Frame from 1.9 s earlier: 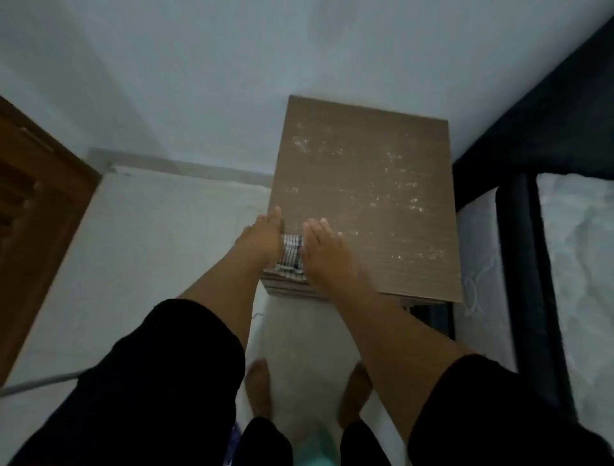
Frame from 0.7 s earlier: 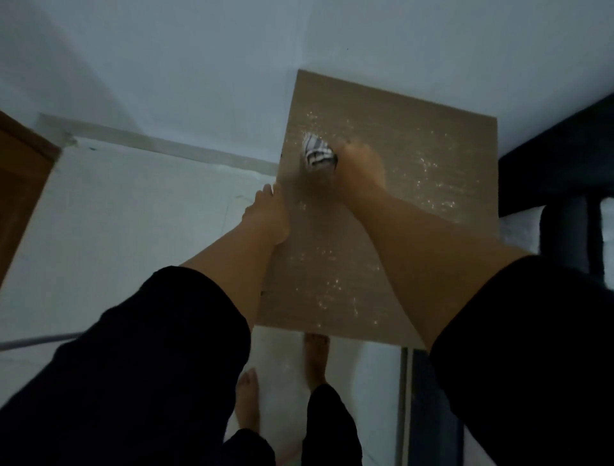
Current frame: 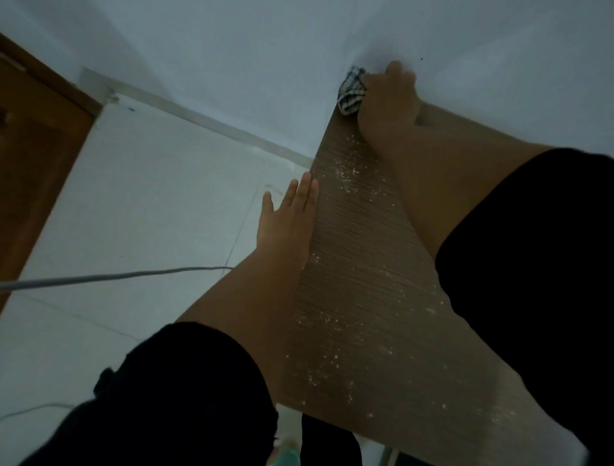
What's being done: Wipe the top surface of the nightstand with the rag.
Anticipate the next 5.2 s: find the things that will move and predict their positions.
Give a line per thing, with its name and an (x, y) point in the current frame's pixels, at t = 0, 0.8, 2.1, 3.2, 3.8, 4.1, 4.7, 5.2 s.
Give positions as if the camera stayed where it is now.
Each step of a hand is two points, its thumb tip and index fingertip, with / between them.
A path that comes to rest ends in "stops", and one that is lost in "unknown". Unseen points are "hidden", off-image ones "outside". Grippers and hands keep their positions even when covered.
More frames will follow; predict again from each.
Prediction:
checkered rag: (352, 91) (302, 254) (382, 153) (455, 134) (422, 190) (389, 289) (480, 200) (493, 145)
left hand: (300, 252)/(310, 177) (287, 289)/(267, 202) (324, 257)/(336, 184) (373, 269)/(377, 189) (369, 263)/(373, 185) (356, 259)/(360, 214) (398, 250)/(420, 195) (393, 245)/(425, 189)
right hand: (377, 94)/(370, 78) (310, 264)/(305, 228) (399, 151)/(386, 133) (487, 129)/(479, 121) (439, 184)/(431, 167) (394, 298)/(391, 264) (509, 195)/(500, 181) (516, 130)/(519, 135)

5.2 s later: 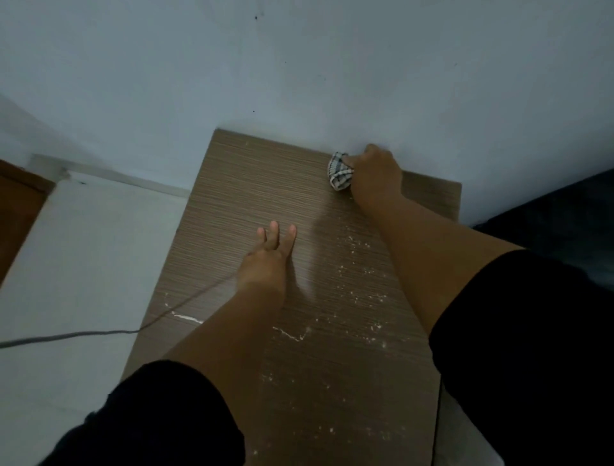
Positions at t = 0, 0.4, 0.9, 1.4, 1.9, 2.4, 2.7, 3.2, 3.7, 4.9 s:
checkered rag: (341, 171) (314, 265) (345, 266) (383, 181) (363, 246) (371, 324) (425, 234) (422, 199) (395, 308) (240, 271)
left hand: (270, 272)/(290, 217) (267, 273)/(289, 218) (298, 294)/(311, 230) (324, 291)/(339, 225) (321, 286)/(335, 222) (341, 303)/(353, 234) (359, 299)/(374, 227) (357, 295)/(374, 226) (356, 289)/(367, 235) (171, 270)/(199, 237)
right hand: (351, 157)/(363, 160) (321, 270)/(313, 241) (355, 264)/(351, 244) (396, 171)/(397, 167) (372, 243)/(373, 229) (378, 316)/(375, 301) (443, 230)/(434, 213) (433, 187)/(444, 188) (397, 320)/(394, 287) (254, 270)/(247, 251)

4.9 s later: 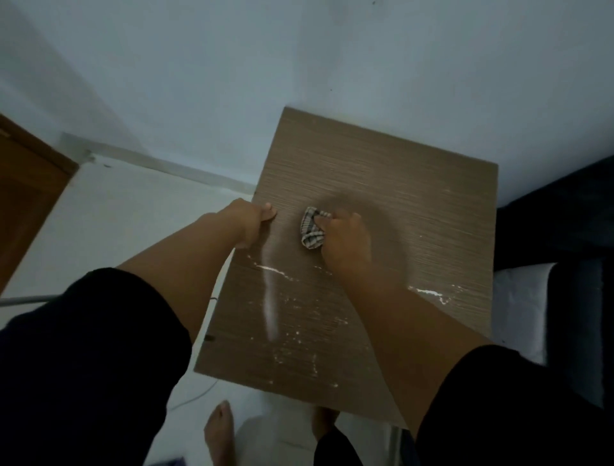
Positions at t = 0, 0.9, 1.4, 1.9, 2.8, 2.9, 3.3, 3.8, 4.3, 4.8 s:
checkered rag: (314, 228) (208, 331) (225, 399) (289, 246) (248, 407) (272, 383) (333, 268) (315, 287) (296, 420) (371, 289)
left hand: (251, 225)/(271, 200) (207, 281)/(237, 242) (211, 320)/(231, 271) (225, 332)/(243, 269) (233, 346)/(244, 280) (245, 349)/(255, 281) (277, 352)/(286, 278) (275, 343)/(285, 273) (276, 351)/(283, 286) (315, 340)/(324, 283)
right hand: (329, 225)/(318, 211) (210, 348)/(206, 322) (242, 398)/(224, 385) (306, 246)/(305, 230) (269, 418)/(254, 404) (282, 395)/(272, 377) (352, 266)/(348, 250) (326, 280)/(322, 263) (314, 429)/(298, 414) (381, 286)/(376, 266)

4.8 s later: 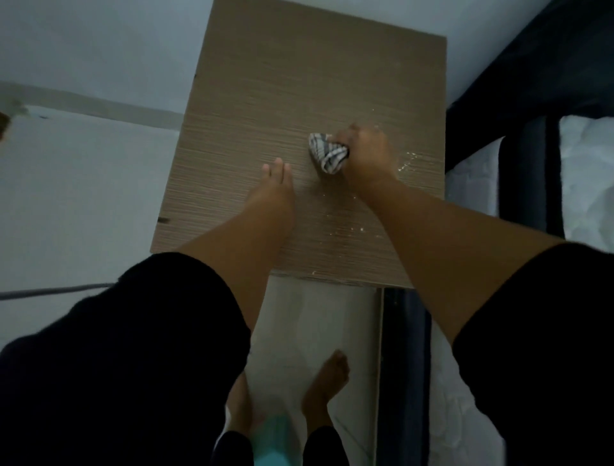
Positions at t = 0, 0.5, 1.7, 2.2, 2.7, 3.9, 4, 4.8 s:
checkered rag: (328, 154) (317, 167) (373, 149) (359, 214) (362, 303) (389, 253) (388, 277) (431, 157)
left hand: (280, 215)/(282, 158) (277, 231)/(281, 161) (324, 234)/(331, 166) (320, 232)/(329, 165) (337, 235)/(340, 177) (359, 229)/(358, 170) (358, 235)/(357, 177) (391, 236)/(397, 174)
right hand: (336, 145)/(330, 130) (324, 153)/(322, 149) (387, 140)/(383, 132) (368, 210)/(356, 197) (376, 290)/(352, 276) (399, 256)/(386, 233) (395, 281)/(384, 262) (447, 151)/(435, 137)

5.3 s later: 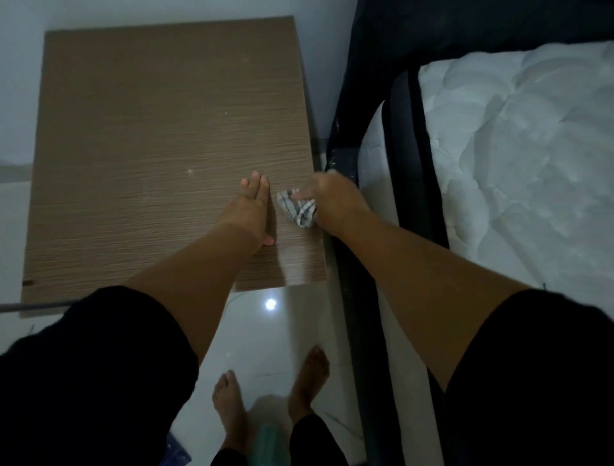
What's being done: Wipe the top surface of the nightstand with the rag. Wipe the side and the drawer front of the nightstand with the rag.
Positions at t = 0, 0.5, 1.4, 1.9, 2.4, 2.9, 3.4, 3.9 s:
checkered rag: (297, 208) (329, 315) (340, 198) (337, 209) (340, 285) (281, 304) (161, 310) (56, 321)
left hand: (266, 241)/(259, 175) (268, 262)/(263, 202) (315, 198)/(307, 154) (301, 201)/(288, 176) (243, 250)/(230, 223) (153, 294)/(145, 278) (47, 322)/(60, 287) (9, 337)/(16, 300)
right hand: (303, 201)/(304, 197) (343, 309)/(324, 297) (346, 202)/(332, 180) (333, 212)/(326, 200) (349, 288)/(342, 274) (284, 311)/(281, 295) (168, 319)/(156, 302) (66, 326)/(47, 311)

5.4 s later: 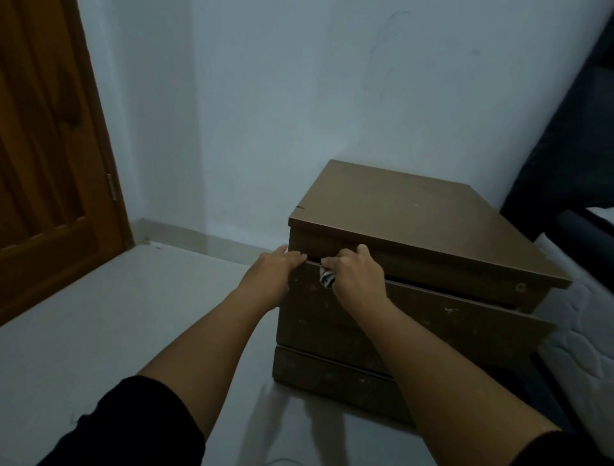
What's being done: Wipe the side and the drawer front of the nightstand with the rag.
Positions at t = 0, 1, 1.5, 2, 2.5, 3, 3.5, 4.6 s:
checkered rag: (327, 276) (521, 320) (518, 331) (452, 298) (302, 265) (294, 314) (329, 275) (364, 285)
left hand: (293, 275)/(307, 248) (418, 294)/(432, 276) (415, 306)/(427, 279) (366, 293)/(368, 260) (276, 278)/(294, 250) (273, 273)/(285, 245) (298, 279)/(315, 241) (314, 284)/(344, 247)
right hand: (331, 269)/(320, 249) (536, 316)/(517, 297) (540, 353)/(522, 321) (468, 324)/(462, 285) (317, 280)/(312, 260) (305, 332)/(300, 315) (340, 282)/(339, 267) (376, 298)/(373, 283)

